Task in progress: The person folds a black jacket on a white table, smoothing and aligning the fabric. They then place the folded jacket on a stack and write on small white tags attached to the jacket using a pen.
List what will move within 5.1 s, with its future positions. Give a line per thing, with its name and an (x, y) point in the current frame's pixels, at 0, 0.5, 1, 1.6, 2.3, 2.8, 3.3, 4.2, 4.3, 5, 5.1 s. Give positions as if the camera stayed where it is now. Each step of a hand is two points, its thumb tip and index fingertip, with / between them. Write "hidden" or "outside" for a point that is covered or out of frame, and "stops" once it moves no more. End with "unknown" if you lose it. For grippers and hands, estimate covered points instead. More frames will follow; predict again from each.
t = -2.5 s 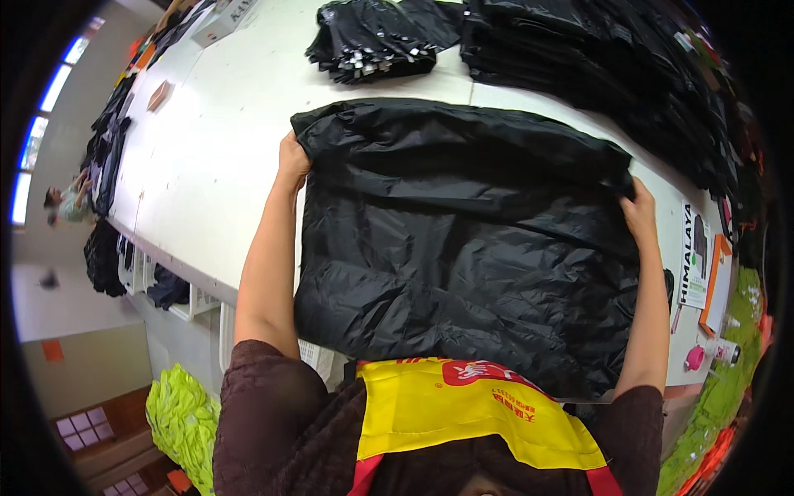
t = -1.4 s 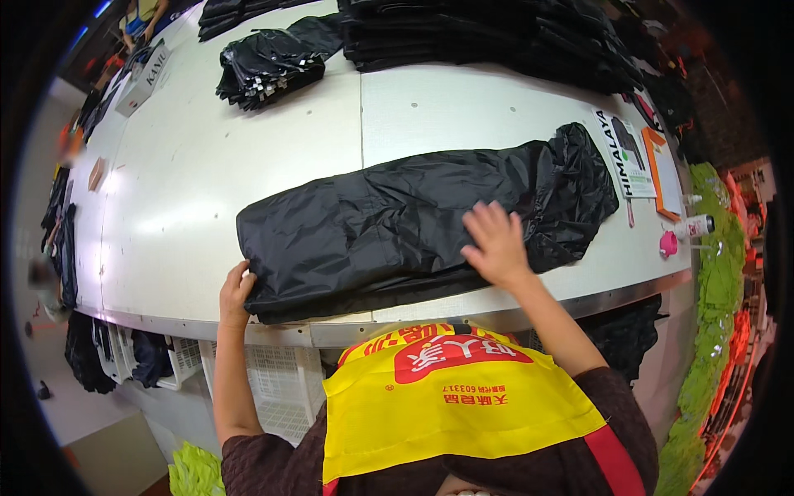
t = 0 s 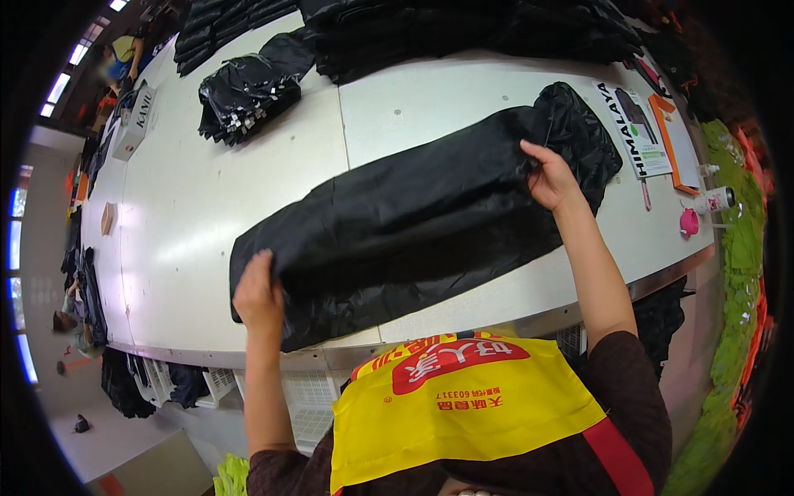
black jacket: (422, 223) (421, 219) (413, 240) (419, 247) (414, 217) (426, 198) (423, 205) (402, 217) (401, 216) (440, 196) (432, 196)
left hand: (271, 280)/(269, 254) (294, 272)/(281, 261) (401, 324)/(407, 270) (322, 354)/(317, 332) (283, 248)/(267, 244) (302, 225)/(274, 200) (304, 213)/(279, 198) (285, 264)/(258, 262) (284, 266)/(258, 266) (268, 270)/(265, 286) (268, 270)/(265, 286)
right hand: (522, 141)/(514, 141) (488, 236)/(509, 215) (518, 313)/(509, 312) (542, 264)/(533, 234) (482, 171)/(495, 164) (543, 133)/(526, 115) (535, 104)/(533, 95) (413, 177)/(416, 163) (418, 175)/(421, 157) (467, 145)/(483, 143) (464, 144)/(480, 141)

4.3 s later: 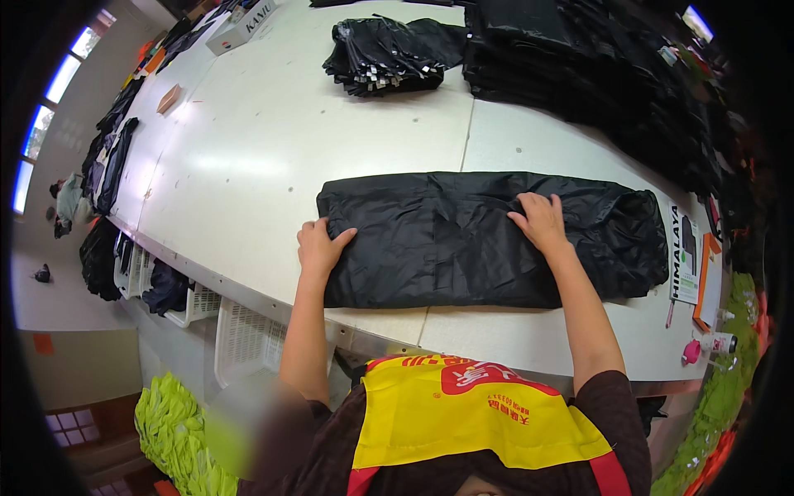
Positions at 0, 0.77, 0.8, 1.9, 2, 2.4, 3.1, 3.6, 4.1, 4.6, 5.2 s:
black jacket: (486, 242) (532, 242) (524, 238) (481, 230) (478, 230) (485, 234) (495, 235) (528, 233) (528, 236) (530, 237) (523, 243)
folded black trousers: (524, 17) (524, 17) (524, 17) (524, 17) (524, 17) (524, 17) (524, 17) (524, 17) (520, 17) (530, 33) (522, 32)
left hand: (353, 233)/(323, 219) (329, 228)/(315, 241) (329, 228)/(315, 241) (349, 227)/(338, 231) (348, 227)/(335, 238) (342, 239)/(339, 232) (346, 238)/(344, 217) (439, 242)/(436, 232) (448, 252)/(442, 236) stops
right hand: (514, 214)/(523, 200) (560, 209)/(572, 213) (559, 207)/(570, 211) (504, 215)/(517, 190) (503, 214)/(516, 188) (459, 221)/(471, 186) (396, 267)/(391, 230) (455, 278)/(452, 267) (552, 41)/(546, 34) (570, 76)/(581, 62) (537, 56)/(532, 63)

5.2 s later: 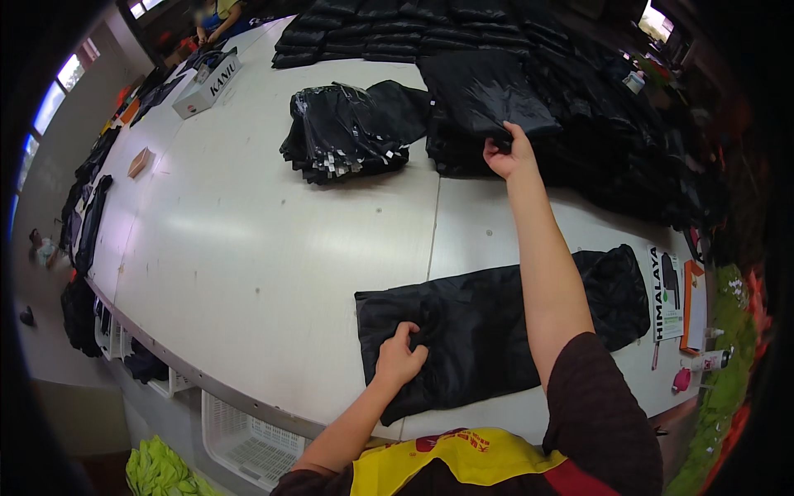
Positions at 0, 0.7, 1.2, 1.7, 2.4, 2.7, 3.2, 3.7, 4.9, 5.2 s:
black jacket: (496, 335) (601, 306) (600, 316) (608, 323) (608, 323) (608, 323) (580, 328) (471, 334) (510, 308) (533, 293)
folded black trousers: (486, 93) (458, 336) (471, 339) (499, 317) (484, 338) (495, 342) (487, 344) hidden hidden hidden
left hand: (421, 347)/(414, 332) (450, 350)/(433, 320) (465, 411)/(456, 370) (460, 384)/(470, 366) (468, 425)/(476, 391) (478, 374)/(475, 333) (478, 370)/(476, 328) (448, 369)/(449, 349) (493, 371)/(466, 337) (492, 359)/(486, 322)
right hand: (504, 123)/(498, 129) (541, 323)/(527, 301) (534, 320)/(525, 305) (547, 318)/(535, 318) (538, 321)/(530, 304) (547, 313)/(551, 298) (655, 297)/(647, 290) (435, 372)/(420, 343) (496, 351)/(517, 319) (504, 358)/(531, 324)

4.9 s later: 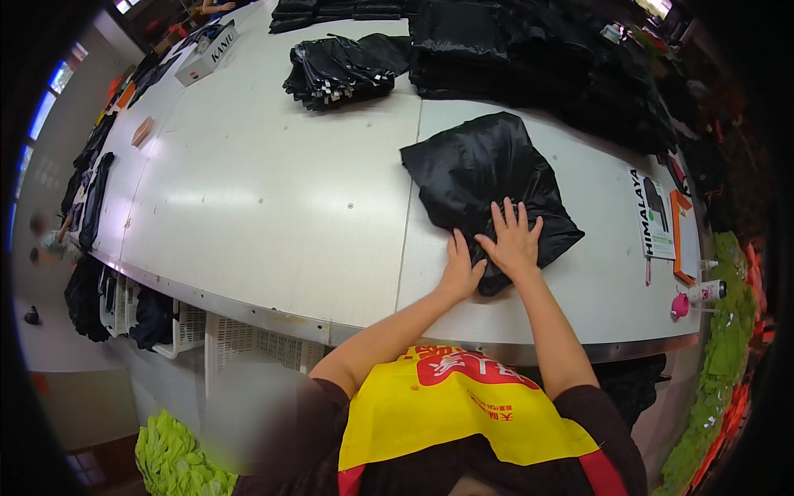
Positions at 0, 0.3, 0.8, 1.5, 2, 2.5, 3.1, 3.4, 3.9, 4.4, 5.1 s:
black jacket: (490, 192) (511, 182) (533, 152) stops
stack of black pouches with white tags: (341, 71) (341, 71) (341, 71) (332, 66) (339, 81) (338, 189) (355, 198) (364, 197) (367, 190) (343, 203) (360, 199)
left hand: (483, 260)/(454, 227) (481, 250)/(472, 215) (429, 232)/(434, 224) (289, 105)/(296, 105) (299, 97)/(311, 98) (288, 224)/(287, 212) (439, 224)/(418, 179) (434, 243)/(417, 196) (341, 276)/(307, 253) (327, 220)/(323, 200) (302, 214)/(302, 190)
right hand: (482, 233)/(498, 201) (491, 242)/(513, 210) (533, 202)/(544, 172) (375, 55)/(394, 58) (364, 84)/(386, 83) (374, 215)/(393, 194) (502, 189)/(478, 199) (496, 191)/(494, 190) (347, 283)/(342, 258) (376, 247)/(371, 217) (352, 266)/(349, 240)

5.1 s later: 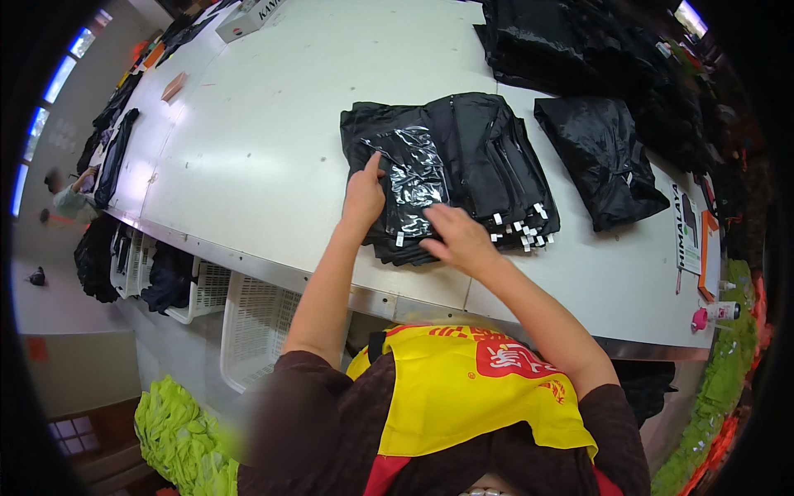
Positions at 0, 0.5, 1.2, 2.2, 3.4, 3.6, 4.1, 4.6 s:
stack of black pouches with white tags: (447, 174) (445, 173) (444, 182) (437, 191) (467, 231) (479, 229) (456, 227) (443, 227)
left hand: (375, 181)/(378, 155) (387, 191)/(389, 178) (471, 198)/(476, 163) (397, 166)/(370, 147) (398, 276)/(395, 294) (406, 279)/(403, 293) (359, 318)/(369, 306) (352, 314)/(357, 309)
right hand: (431, 241)/(433, 214) (503, 193)/(496, 194) (475, 208)/(494, 180) (491, 223)/(515, 217) unknown

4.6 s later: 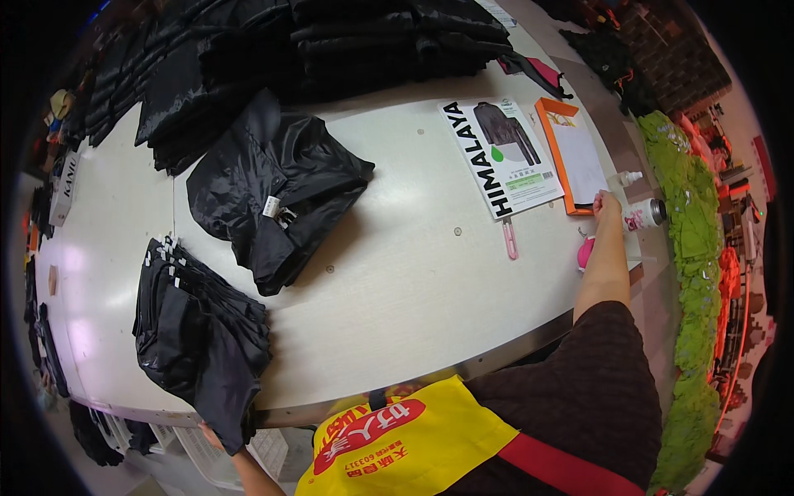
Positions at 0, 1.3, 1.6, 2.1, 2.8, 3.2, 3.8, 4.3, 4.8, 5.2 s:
stack of black pouches with white tags: (201, 337) (201, 338) (201, 339) (204, 337) (208, 332) (212, 328) (212, 328) (220, 320) (233, 311) (253, 310)
black pen: hidden hidden hidden hidden (608, 238) (552, 234) (228, 418) (209, 370) (225, 390) (265, 362)
left hand: (197, 422)/(204, 413) (207, 418)/(193, 415) (207, 417)/(194, 415) (205, 421)/(203, 419) (202, 415)/(208, 405) (189, 422)/(194, 413) (194, 424)/(197, 414) (159, 368)/(143, 364) (157, 317)/(153, 299) (175, 353)/(172, 344)
right hand: (600, 190)/(600, 191) (604, 197)/(606, 195) (610, 195)/(615, 188) (592, 169)/(593, 175) (596, 239)/(607, 244) (552, 210)/(540, 218) (236, 426)/(229, 423) (225, 398)/(210, 375) (241, 402)/(227, 395) (273, 369)/(263, 367)

